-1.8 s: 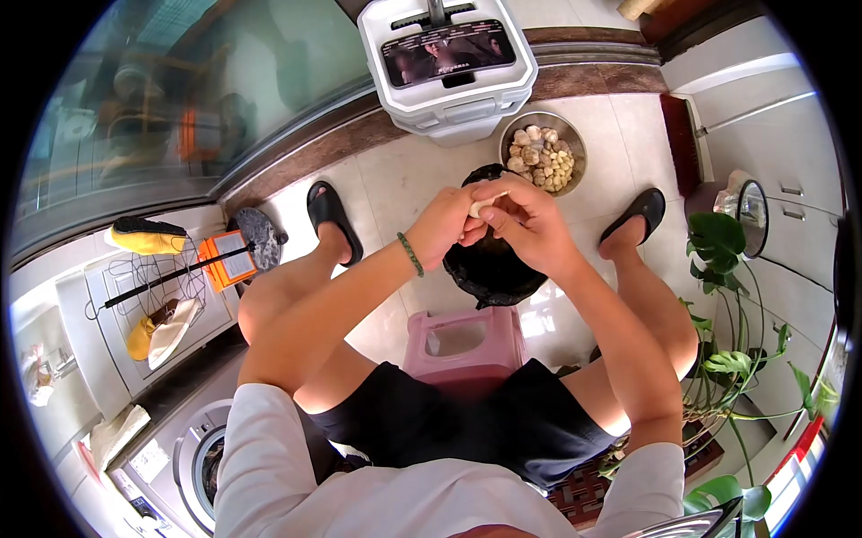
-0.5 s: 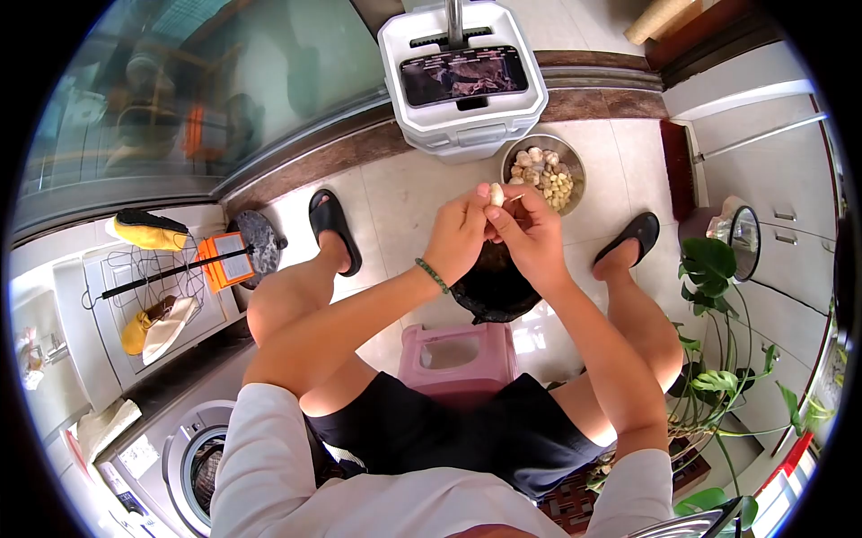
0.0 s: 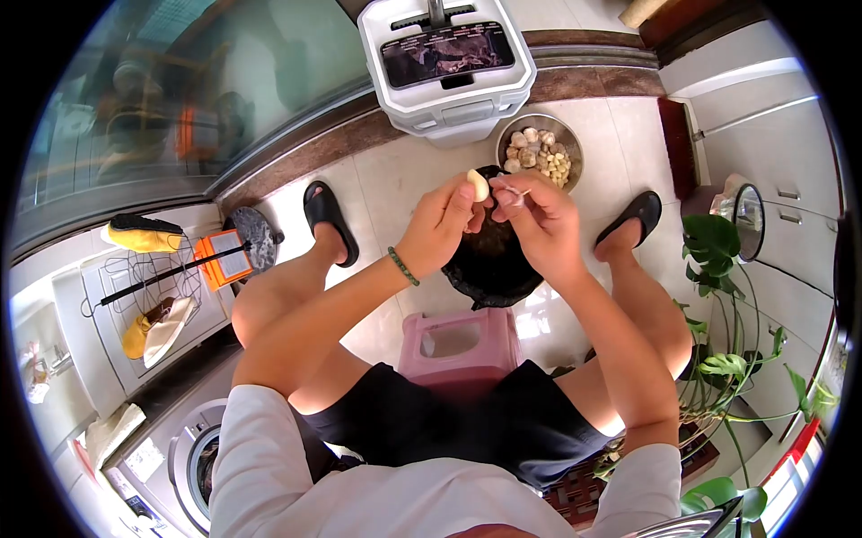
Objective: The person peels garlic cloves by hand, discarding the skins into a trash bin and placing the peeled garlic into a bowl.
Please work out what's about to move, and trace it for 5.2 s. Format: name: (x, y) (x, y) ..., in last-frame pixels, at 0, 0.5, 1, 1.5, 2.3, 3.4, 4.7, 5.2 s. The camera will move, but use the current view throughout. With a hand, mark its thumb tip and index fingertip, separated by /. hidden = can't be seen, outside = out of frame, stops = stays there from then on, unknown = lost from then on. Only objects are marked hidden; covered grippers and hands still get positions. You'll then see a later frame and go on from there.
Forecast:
plump pale garlic clove: (477, 186) (469, 207) (492, 213) (492, 208) (496, 212) (499, 225) hidden hidden
garlic clove with papery skin: hidden hidden hidden (442, 215) (446, 206) hidden (486, 235) (489, 237)
left hand: (470, 184)/(484, 205) (468, 207)/(470, 215) (482, 224)/(472, 206) (475, 211)/(472, 198) (479, 199)/(475, 201) (474, 215)/(480, 230) (489, 234)/(495, 205) (492, 240)/(495, 230)
right hand: (501, 198)/(494, 189) (508, 238)/(485, 208) (507, 205)/(486, 195) (506, 214)/(490, 192) (511, 202)/(490, 199) (507, 211)/(495, 224) (496, 250)/(493, 224) (500, 236)/(494, 229)

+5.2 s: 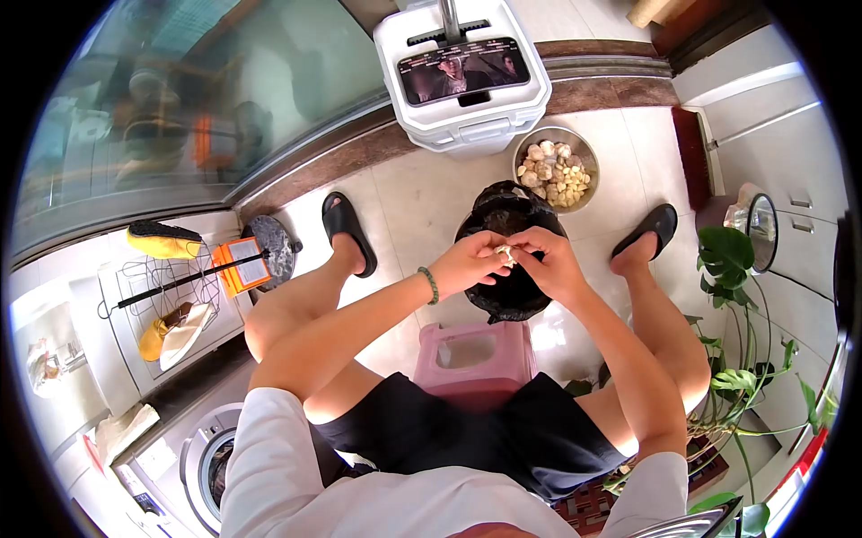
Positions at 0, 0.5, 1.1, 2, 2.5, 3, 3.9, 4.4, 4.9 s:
left hand: (508, 256)/(511, 245) (499, 240)/(505, 233) (501, 246)/(500, 245) (503, 252)/(502, 241) (503, 250)/(508, 238) (495, 228)/(506, 234) (499, 238)/(508, 239) (501, 237)/(505, 232) (505, 243)/(507, 231)
right hand: (516, 252)/(510, 244) (522, 246)/(517, 242) (508, 256)/(511, 237) (511, 256)/(514, 256) (508, 264)/(511, 266) (530, 248)/(531, 249) (529, 243)/(529, 242) (508, 252)/(506, 242) (518, 240)/(513, 238)

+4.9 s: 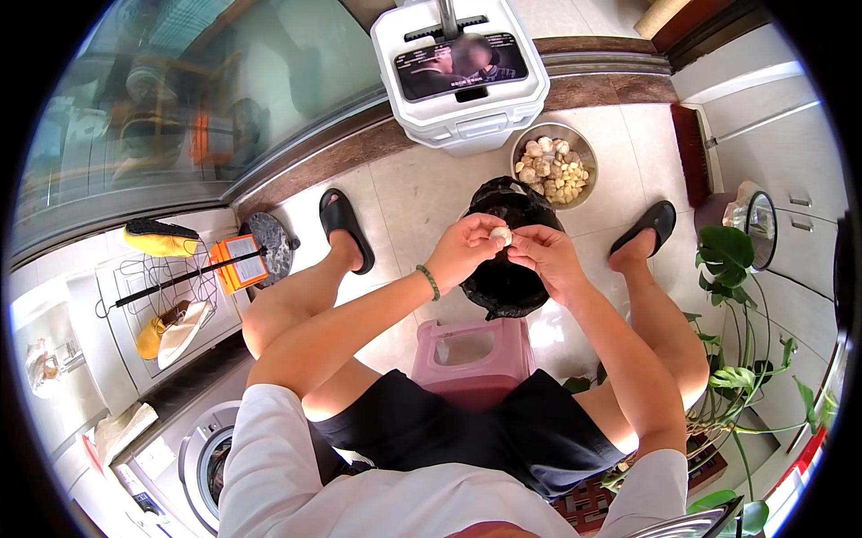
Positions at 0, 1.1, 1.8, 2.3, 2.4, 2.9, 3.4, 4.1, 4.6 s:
garlic clove with papery skin: (501, 237) (502, 232) (499, 243) (503, 240) (503, 243) (504, 245) (488, 231) (505, 247) (522, 232)
left hand: (503, 240)/(505, 228) (503, 238)/(506, 225) (497, 250)/(503, 240) (501, 244)/(512, 240) (500, 245)/(511, 240) (504, 244)/(512, 248) (493, 232)/(496, 229) (505, 249)/(501, 247) (486, 231)/(492, 227)
right hand: (517, 237)/(511, 235) (515, 239)/(513, 237) (512, 245)/(514, 249) (505, 246)/(507, 252) (505, 249)/(507, 258) (508, 250)/(511, 266) (508, 258)/(515, 262) (504, 261)/(513, 261) (529, 231)/(507, 232)

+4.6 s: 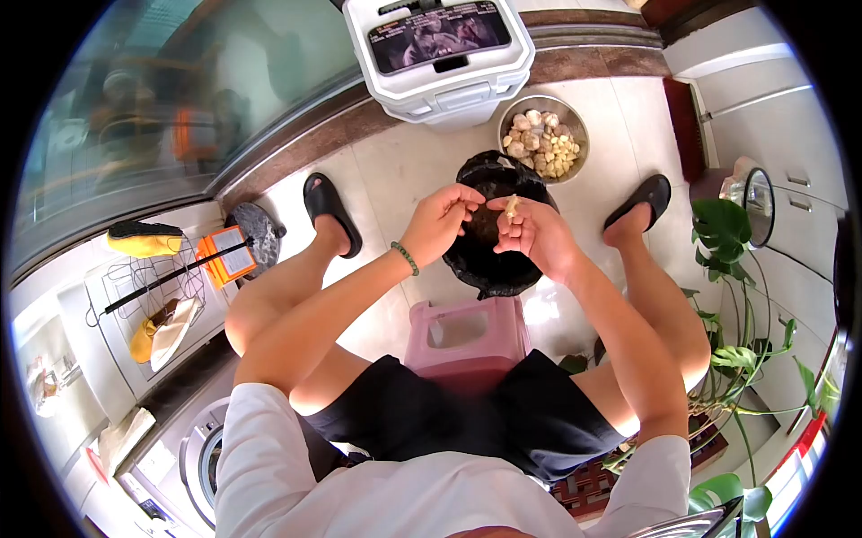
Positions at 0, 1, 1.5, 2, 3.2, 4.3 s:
garlic clove with papery skin: (510, 207) (490, 210) stops
left hand: (472, 207)/(479, 203) (489, 222)/(491, 201) (491, 222)/(493, 214) (491, 218)/(492, 210) (487, 218)/(487, 213) (486, 209)/(497, 219)
right hand: (518, 205)/(495, 208) (503, 225)/(501, 217) (506, 233)/(507, 225) (502, 222)/(508, 221) (496, 226)/(502, 225) (513, 218)/(512, 210)

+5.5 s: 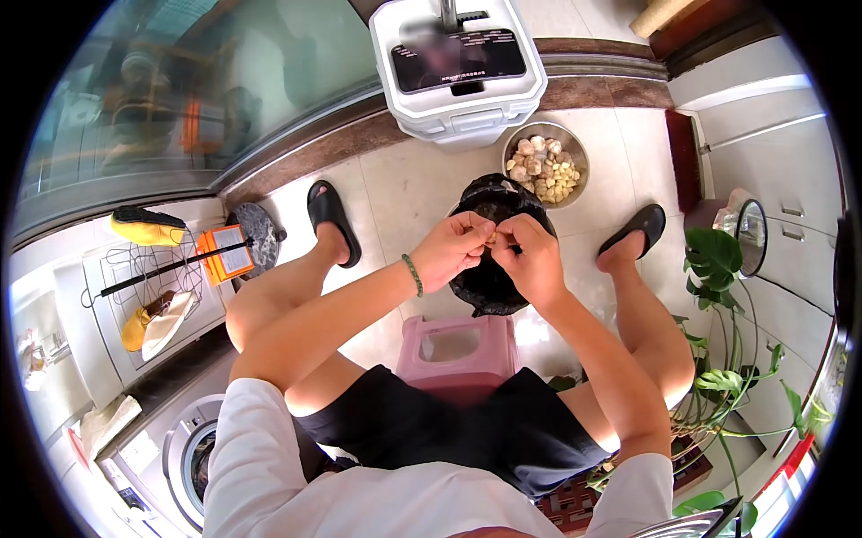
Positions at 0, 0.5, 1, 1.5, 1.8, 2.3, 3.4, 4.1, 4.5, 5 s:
left hand: (489, 224)/(488, 233) (491, 222)/(488, 235) (482, 213)/(481, 242) (486, 217)/(475, 237) (478, 216)/(472, 237) (478, 224)/(476, 242) (481, 215)/(480, 229) (490, 226)/(495, 238) (490, 219)/(497, 224) (496, 230)/(503, 225)
right hand: (500, 235)/(503, 232) (499, 234)/(504, 230) (499, 239)/(505, 228) (491, 242)/(492, 221) (488, 240)/(486, 215) (484, 242)/(480, 221) (497, 237)/(502, 212) (514, 223)/(525, 199) (516, 240)/(517, 217) (506, 245)/(512, 218)

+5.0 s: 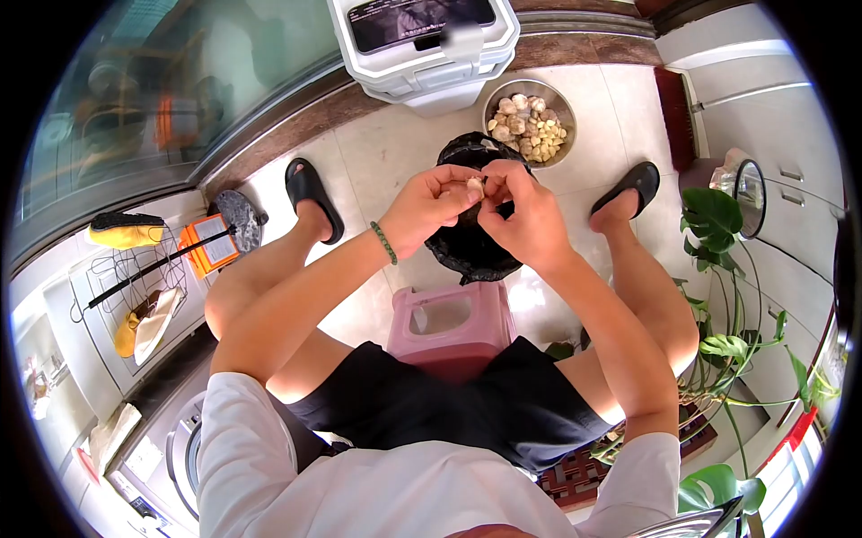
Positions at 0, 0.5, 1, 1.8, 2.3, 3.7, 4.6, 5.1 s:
garlic clove with papery skin: (475, 186) (473, 192) (471, 198) (476, 189) (472, 187) (460, 198) (461, 201) (461, 183)
left hand: (473, 189)/(482, 183) (470, 199)/(476, 190) (466, 205)/(475, 194) (469, 195)/(488, 181) (465, 186)/(482, 188) (454, 193)/(467, 197) (455, 196)/(464, 199) (458, 184)/(475, 181)
right hand: (486, 204)/(489, 174) (483, 199)/(481, 166) (476, 201)/(472, 172) (506, 194)/(502, 191) (489, 202)/(485, 178) (475, 205)/(459, 185) (481, 212)/(450, 187) (477, 197)/(477, 169)

